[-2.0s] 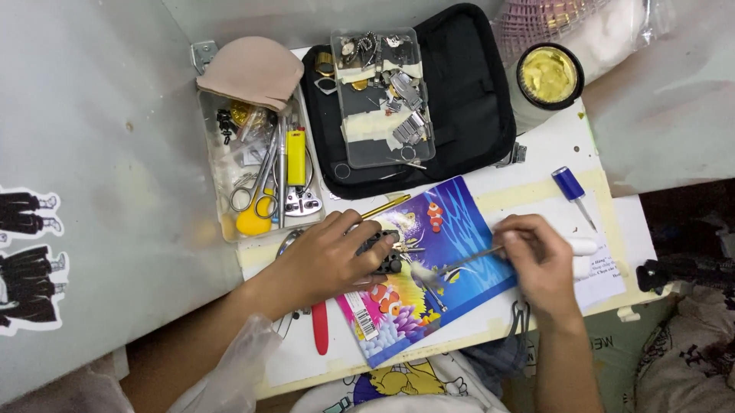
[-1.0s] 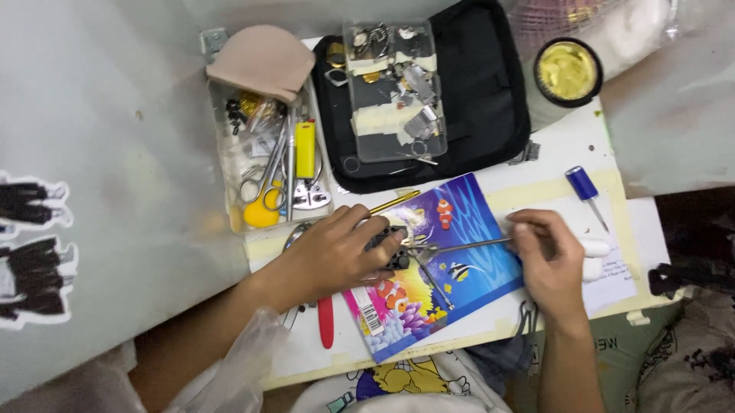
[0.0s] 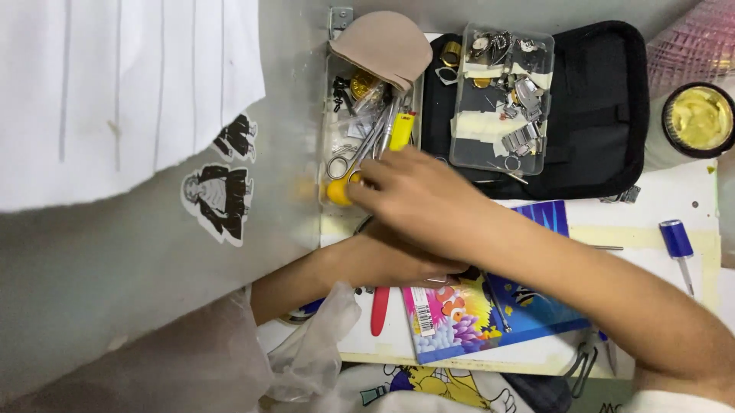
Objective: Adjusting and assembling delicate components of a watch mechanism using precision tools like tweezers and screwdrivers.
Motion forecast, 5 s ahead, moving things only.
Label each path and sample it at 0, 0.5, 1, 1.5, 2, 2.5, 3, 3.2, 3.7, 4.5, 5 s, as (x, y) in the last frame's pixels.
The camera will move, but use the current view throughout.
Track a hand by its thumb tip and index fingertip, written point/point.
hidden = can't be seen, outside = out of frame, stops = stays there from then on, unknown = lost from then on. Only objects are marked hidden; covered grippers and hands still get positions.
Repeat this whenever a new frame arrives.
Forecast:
steel ring-handled forceps: (364, 147) hidden hidden hidden hidden (401, 105) (517, 253) (527, 261) (532, 283) (520, 321) (573, 209)
left hand: (464, 269)/(480, 248) (454, 280)/(467, 262) (455, 275)/(455, 262) (459, 291)/(462, 275) (467, 281)/(477, 259) (463, 293)/(476, 268) (466, 288)/(485, 272) (464, 282)/(484, 268) (464, 274)/(483, 262) (469, 267)/(481, 253) (462, 260)/(475, 253)
right hand: (372, 200)/(366, 196) (343, 177)/(346, 181) (377, 172)/(376, 169) (373, 175)/(372, 175) (369, 179)/(363, 168) (409, 139)/(395, 134) (541, 278)/(533, 263) (547, 287)/(546, 270) (574, 314)/(549, 288) (523, 380)/(530, 368) (645, 257)/(624, 213)

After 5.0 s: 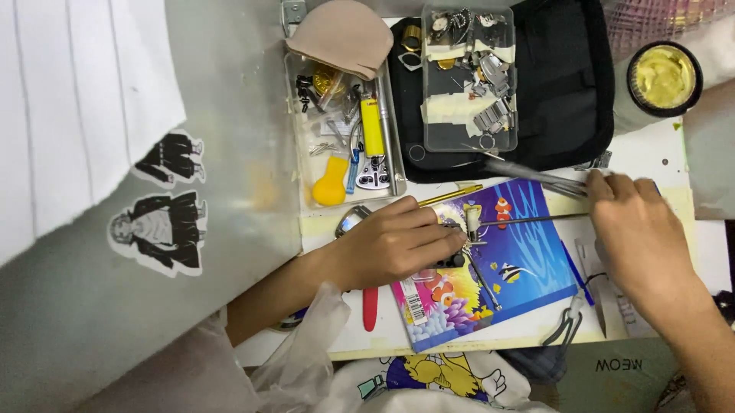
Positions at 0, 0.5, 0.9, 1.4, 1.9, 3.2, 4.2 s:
steel ring-handled forceps: (551, 181) (697, 178) stops
metal watch case opener wrench: (373, 173) hidden hidden hidden hidden (563, 311) (628, 155)
left hand: (448, 245)/(460, 238) (456, 258)/(459, 255) (447, 256)/(464, 249) (450, 256)/(465, 249) (447, 252)/(466, 243) (448, 258)/(467, 243) (450, 260)/(468, 246)
right hand: (624, 220)/(601, 179) (360, 184)/(353, 188) (351, 191)/(333, 182) (350, 193)/(336, 171) (337, 142)/(338, 144) (581, 307)/(566, 263) (652, 129)/(600, 113)

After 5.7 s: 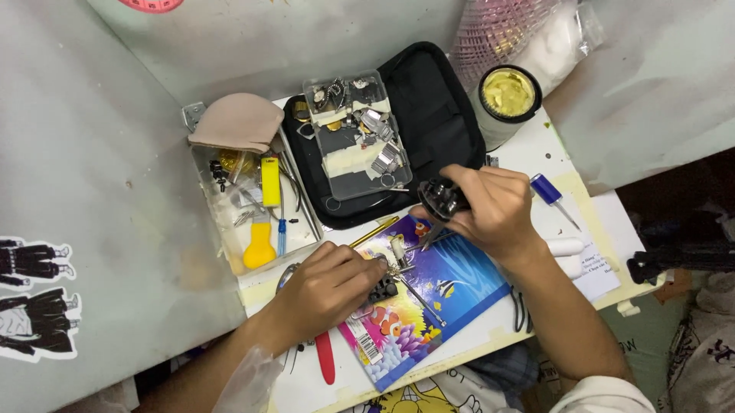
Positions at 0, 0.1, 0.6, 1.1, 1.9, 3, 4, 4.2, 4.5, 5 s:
metal watch case opener wrench: (443, 198) (442, 209) (437, 228) (429, 221) (431, 198) (492, 185) (468, 195) (461, 204) (449, 209) (436, 208)
right hand: (411, 212)/(446, 175) (413, 218)/(445, 187) (423, 226)/(432, 194) (432, 211)/(420, 174) (433, 202)/(427, 156) (520, 176)/(451, 198) (484, 190)/(436, 222) (463, 196)/(418, 209) (457, 204)/(422, 232) (439, 206)/(417, 228)

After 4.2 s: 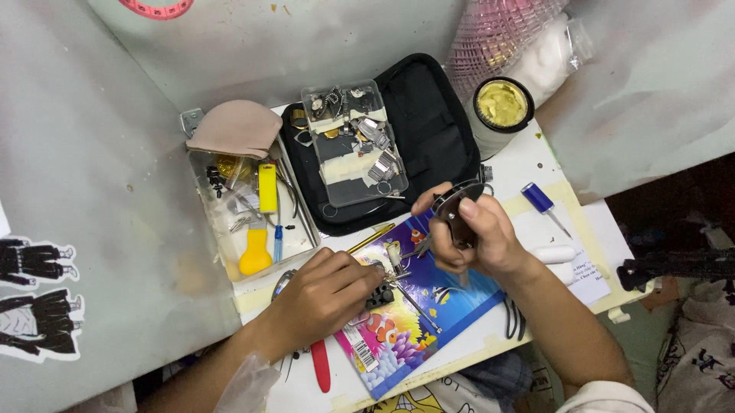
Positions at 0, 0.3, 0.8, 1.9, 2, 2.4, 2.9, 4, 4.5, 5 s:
metal watch case opener wrench: (458, 209) (447, 214) (433, 213) (410, 234) (409, 236) (410, 228) (415, 227) (411, 216) (401, 241) (398, 242)
left hand: (374, 299)/(381, 277) (374, 299)/(381, 276) (372, 297)/(382, 276) (374, 284)/(383, 276) (374, 285)/(383, 277) (372, 298)/(381, 277) (372, 298)/(381, 276) (373, 298)/(381, 276) (376, 285)/(381, 274) (376, 283)/(382, 272)
right hand: (460, 201)/(415, 214) (455, 208)/(420, 236) (437, 210)/(414, 233) (393, 244)/(412, 222) (392, 244)/(412, 225) (394, 237)/(413, 221) (391, 239)/(423, 229) (392, 225)/(425, 217) (402, 225)/(407, 217) (402, 224)/(402, 219)

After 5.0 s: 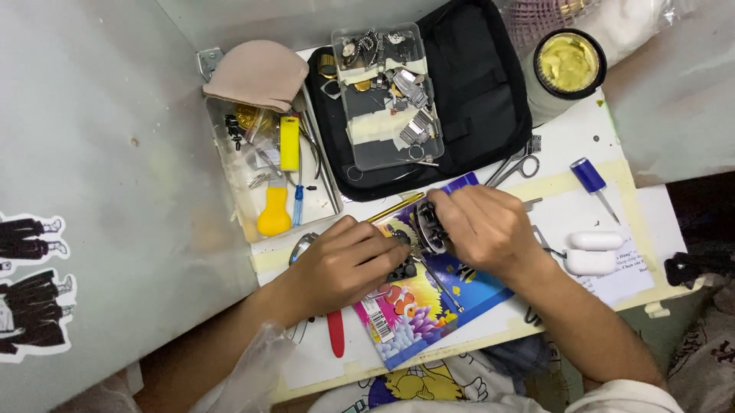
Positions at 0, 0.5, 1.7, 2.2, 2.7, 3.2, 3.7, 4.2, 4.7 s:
metal watch case opener wrench: (431, 226) (437, 209) (431, 197) (427, 193) (442, 187) (443, 182) (432, 186) (433, 189) (449, 181)
right hand: (438, 207)/(437, 199) (414, 222)/(433, 196) (411, 212)/(432, 195) (418, 210)/(430, 194) (420, 201)/(436, 184) (428, 191)/(433, 183) (421, 204)/(426, 186) (423, 208)/(426, 179) (434, 191)/(435, 190)

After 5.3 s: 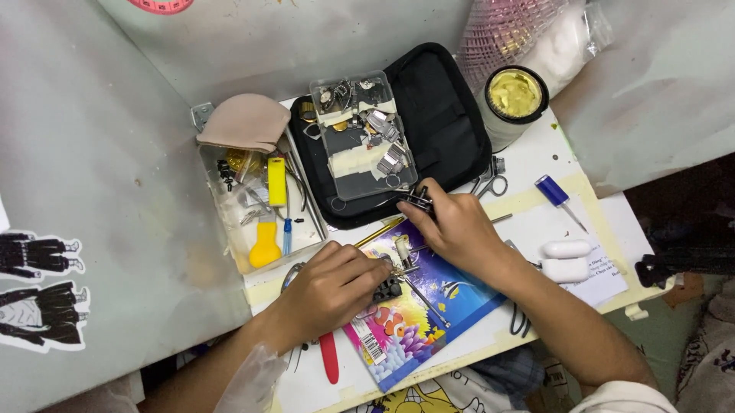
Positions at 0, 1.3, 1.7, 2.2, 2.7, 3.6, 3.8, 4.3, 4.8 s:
metal watch case opener wrench: (418, 200) (411, 206) (417, 200) (423, 202) (417, 205) (390, 254) (384, 267) (368, 265) (369, 262)
left hand: (379, 281)/(389, 273) (378, 286)/(389, 270) (381, 289)/(390, 271) (379, 288)/(390, 271) (379, 288)/(391, 271) (378, 284)/(375, 260) (373, 276)/(374, 256) (359, 269)/(367, 254) (361, 269)/(358, 265)
right hand: (406, 207)/(420, 203) (394, 219)/(427, 215) (410, 205)/(418, 203) (403, 207)/(426, 206) (405, 212)/(419, 213) (388, 263)/(386, 236) (397, 270)/(376, 240) (387, 269)/(395, 247) (386, 264)/(398, 250)

